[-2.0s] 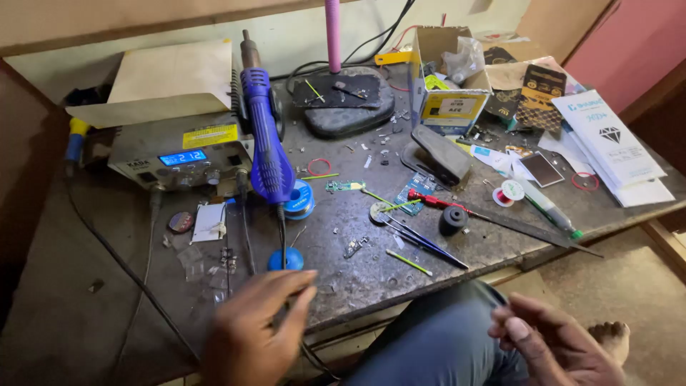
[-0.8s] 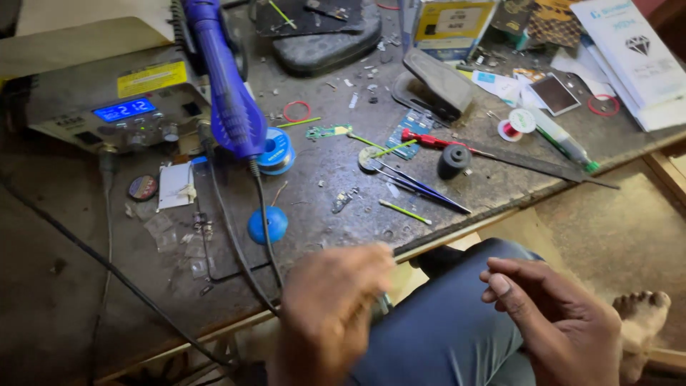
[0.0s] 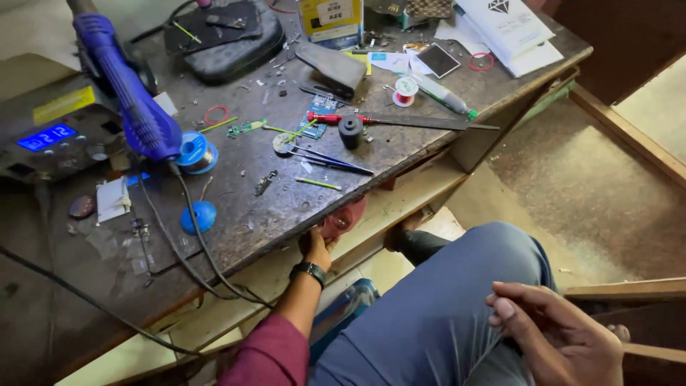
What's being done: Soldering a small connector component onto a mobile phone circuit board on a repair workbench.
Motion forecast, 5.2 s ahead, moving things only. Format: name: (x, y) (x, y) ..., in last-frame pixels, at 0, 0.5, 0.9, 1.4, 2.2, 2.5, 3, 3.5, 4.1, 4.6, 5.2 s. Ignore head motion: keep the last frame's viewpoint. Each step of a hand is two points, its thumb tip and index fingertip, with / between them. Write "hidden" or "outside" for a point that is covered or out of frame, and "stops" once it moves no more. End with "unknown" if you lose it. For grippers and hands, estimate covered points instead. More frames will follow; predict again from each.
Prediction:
pink round compartment tray: (341, 214) (404, 198) (508, 260) (511, 257) (495, 272) (508, 271) (511, 271) (516, 267) stops
bunch of clear plastic component packets: hidden (404, 238) (481, 317) (472, 300) (451, 314) (468, 310) (466, 309) (471, 306) stops
left hand: (318, 223)/(321, 222) (367, 228)/(373, 223) (436, 268)/(427, 266) (443, 250)/(432, 243) (439, 265)/(424, 237) (441, 261)/(428, 231) (422, 253)/(421, 237) (404, 256)/(405, 254) (425, 269)/(423, 269) (377, 265)/(424, 259) (425, 286)/(424, 267)
right hand: (506, 300)/(504, 286) (548, 300)/(543, 277) (623, 284)/(623, 254) (622, 303)/(617, 278) (639, 321)/(649, 317) (632, 319)/(636, 310) (636, 311)/(653, 308) (652, 336)/(659, 336) (614, 360)/(621, 334) (568, 342)/(581, 320) (504, 337)/(518, 313)

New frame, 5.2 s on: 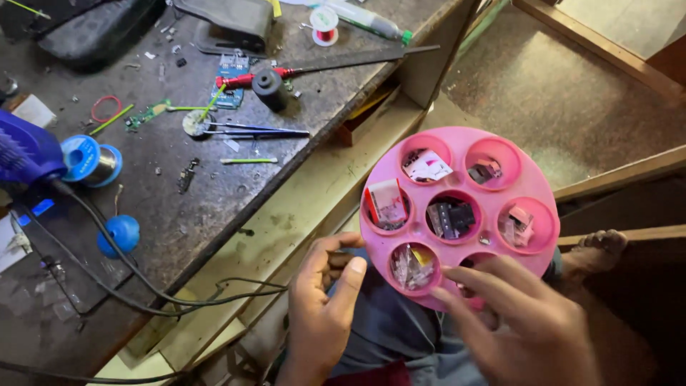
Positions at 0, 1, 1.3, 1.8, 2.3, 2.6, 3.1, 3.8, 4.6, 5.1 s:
bunch of clear plastic component packets: (411, 268) (424, 275) (436, 283) (501, 333) (456, 300) (443, 290) (442, 281) (440, 304) (423, 291) (431, 293)
left hand: (359, 262)/(357, 240) (391, 290)/(386, 244) (434, 313)/(428, 266) (430, 337)/(414, 290) (380, 275)/(384, 256) (373, 274)/(376, 256) (380, 279)/(383, 255) (389, 293)/(385, 257) (384, 292)/(378, 261) (384, 292)/(379, 260)
right hand: (442, 297)/(452, 268) (451, 271)/(446, 271) (455, 274)/(448, 275) (517, 305)/(493, 315) (413, 282)/(423, 264) (408, 273)/(415, 266) (470, 287)/(472, 281) (406, 302)/(406, 262) (400, 295)/(405, 274) (413, 303)/(415, 282)

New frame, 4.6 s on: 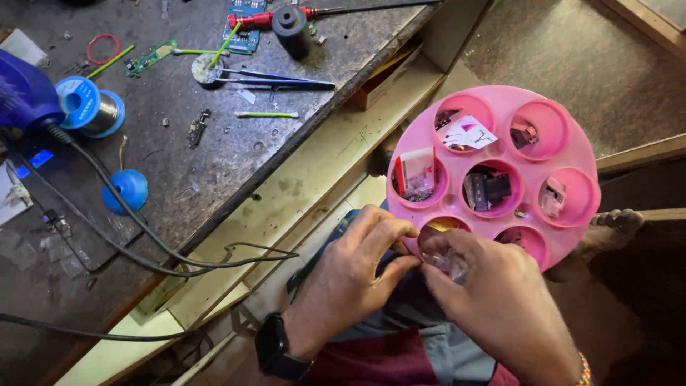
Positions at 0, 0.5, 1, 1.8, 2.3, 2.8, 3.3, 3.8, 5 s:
bunch of clear plastic component packets: (451, 265) (457, 269) (441, 251) (469, 253) (473, 253) (550, 277) (518, 292) (555, 289) (459, 258)
left hand: (414, 265)/(410, 230) (414, 265)/(412, 230) (407, 277)/(417, 235) (465, 273)/(467, 224) (467, 278)/(468, 229) (463, 278)/(463, 232) (460, 272)/(466, 229) (460, 270)/(451, 235) (429, 264)/(433, 252)
right hand: (429, 268)/(433, 246) (441, 277)/(442, 256) (460, 263)/(446, 250) (495, 243)/(470, 256) (500, 234)/(478, 261) (561, 229)/(531, 239) (511, 255)/(491, 257) (547, 239)/(524, 232) (488, 240)/(466, 236)

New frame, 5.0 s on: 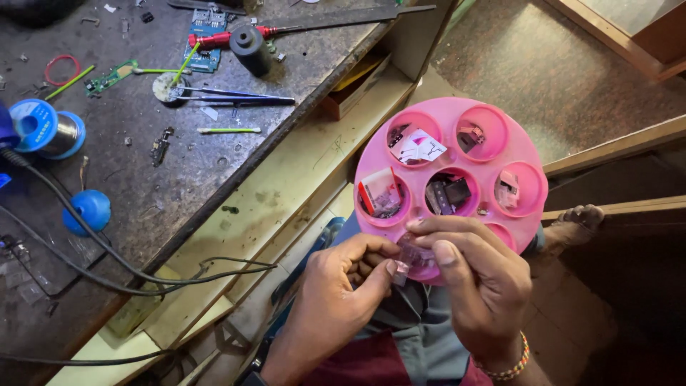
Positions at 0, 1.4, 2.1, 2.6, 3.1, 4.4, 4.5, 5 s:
pink round compartment tray: (450, 193) (450, 193) (450, 193) (432, 207) (309, 160) hidden hidden hidden
bunch of clear plastic component packets: (418, 257) (422, 245) (421, 254) (400, 263) (318, 194) hidden hidden hidden
small clear connector packet: hidden hidden hidden (467, 158) (411, 168) (165, 176) (164, 173) (169, 163)
left hand: (394, 265)/(399, 254) (399, 267)/(399, 247) (358, 221)/(337, 211) (345, 206)/(360, 203) (275, 200)/(283, 197) (168, 195)/(152, 157) (168, 191)/(155, 156) (176, 180)/(157, 144)
right hand: (444, 239)/(425, 236) (432, 267)/(421, 241) (475, 247)/(478, 224) (476, 165)/(477, 144) (425, 170)/(419, 157) (206, 166)/(204, 162) (202, 166)/(202, 165) (198, 160)/(193, 156)

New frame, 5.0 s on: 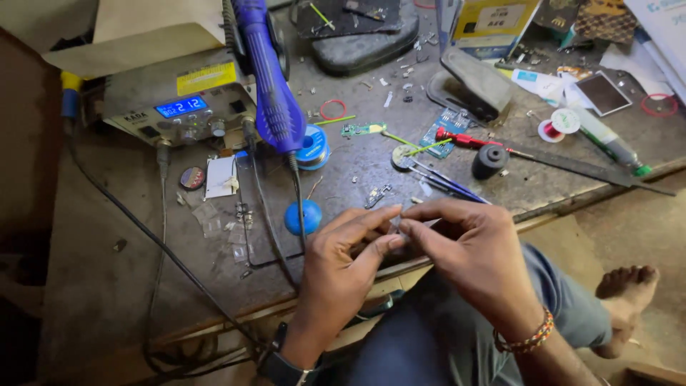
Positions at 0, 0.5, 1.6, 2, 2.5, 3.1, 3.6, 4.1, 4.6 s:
small clear connector packet: (396, 224) (403, 224) (392, 230) (392, 231) (385, 242) (383, 223) stops
left hand: (395, 239)/(396, 208) (396, 242)/(400, 215) (385, 243)/(392, 214) (387, 240)/(388, 224) (374, 232)/(376, 223) (368, 222)/(360, 208) (364, 212)/(361, 198) (385, 226)/(380, 217) (351, 216)/(353, 200)
right hand: (410, 227)/(403, 219) (417, 229)/(415, 222) (393, 233)/(401, 222) (393, 234)/(405, 227) (392, 251)/(398, 238) (391, 239)/(392, 216) (427, 236)/(431, 230) (407, 246)/(402, 222) (431, 226)/(432, 209)

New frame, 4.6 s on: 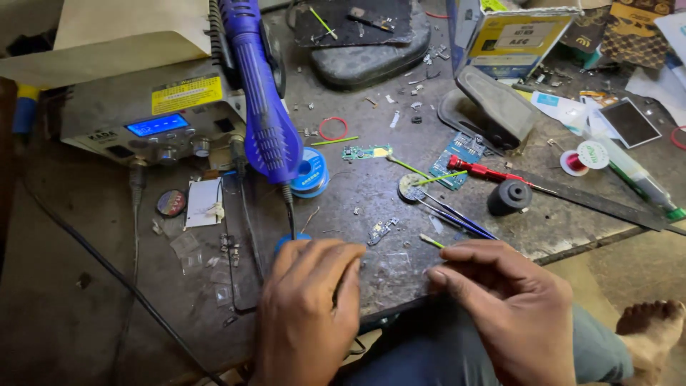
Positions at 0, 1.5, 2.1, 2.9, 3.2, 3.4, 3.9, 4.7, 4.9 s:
small phone circuit board: (382, 231) hidden (397, 241) (402, 242) (404, 241) (402, 239) (395, 239) (389, 263) (397, 291)
green cotton swab: (439, 177) (431, 191) (432, 256) (438, 255) (443, 253) (463, 239) (464, 221) (443, 195) (443, 195)
left hand: (355, 266)/(358, 248) (375, 248)/(369, 241) (391, 263)/(385, 246) (402, 264)/(388, 251) (400, 265)/(390, 250) (390, 255)/(377, 244) (380, 248)/(370, 240) (381, 285)/(372, 276) (393, 313)/(386, 306)
right hand: (446, 275)/(447, 254) (445, 205)/(448, 195) (444, 277)/(458, 259) (444, 274)/(459, 258) (452, 275)/(468, 256) (476, 264)/(493, 247) (482, 242)/(487, 222) (419, 277)/(414, 258) (431, 270)/(432, 258)

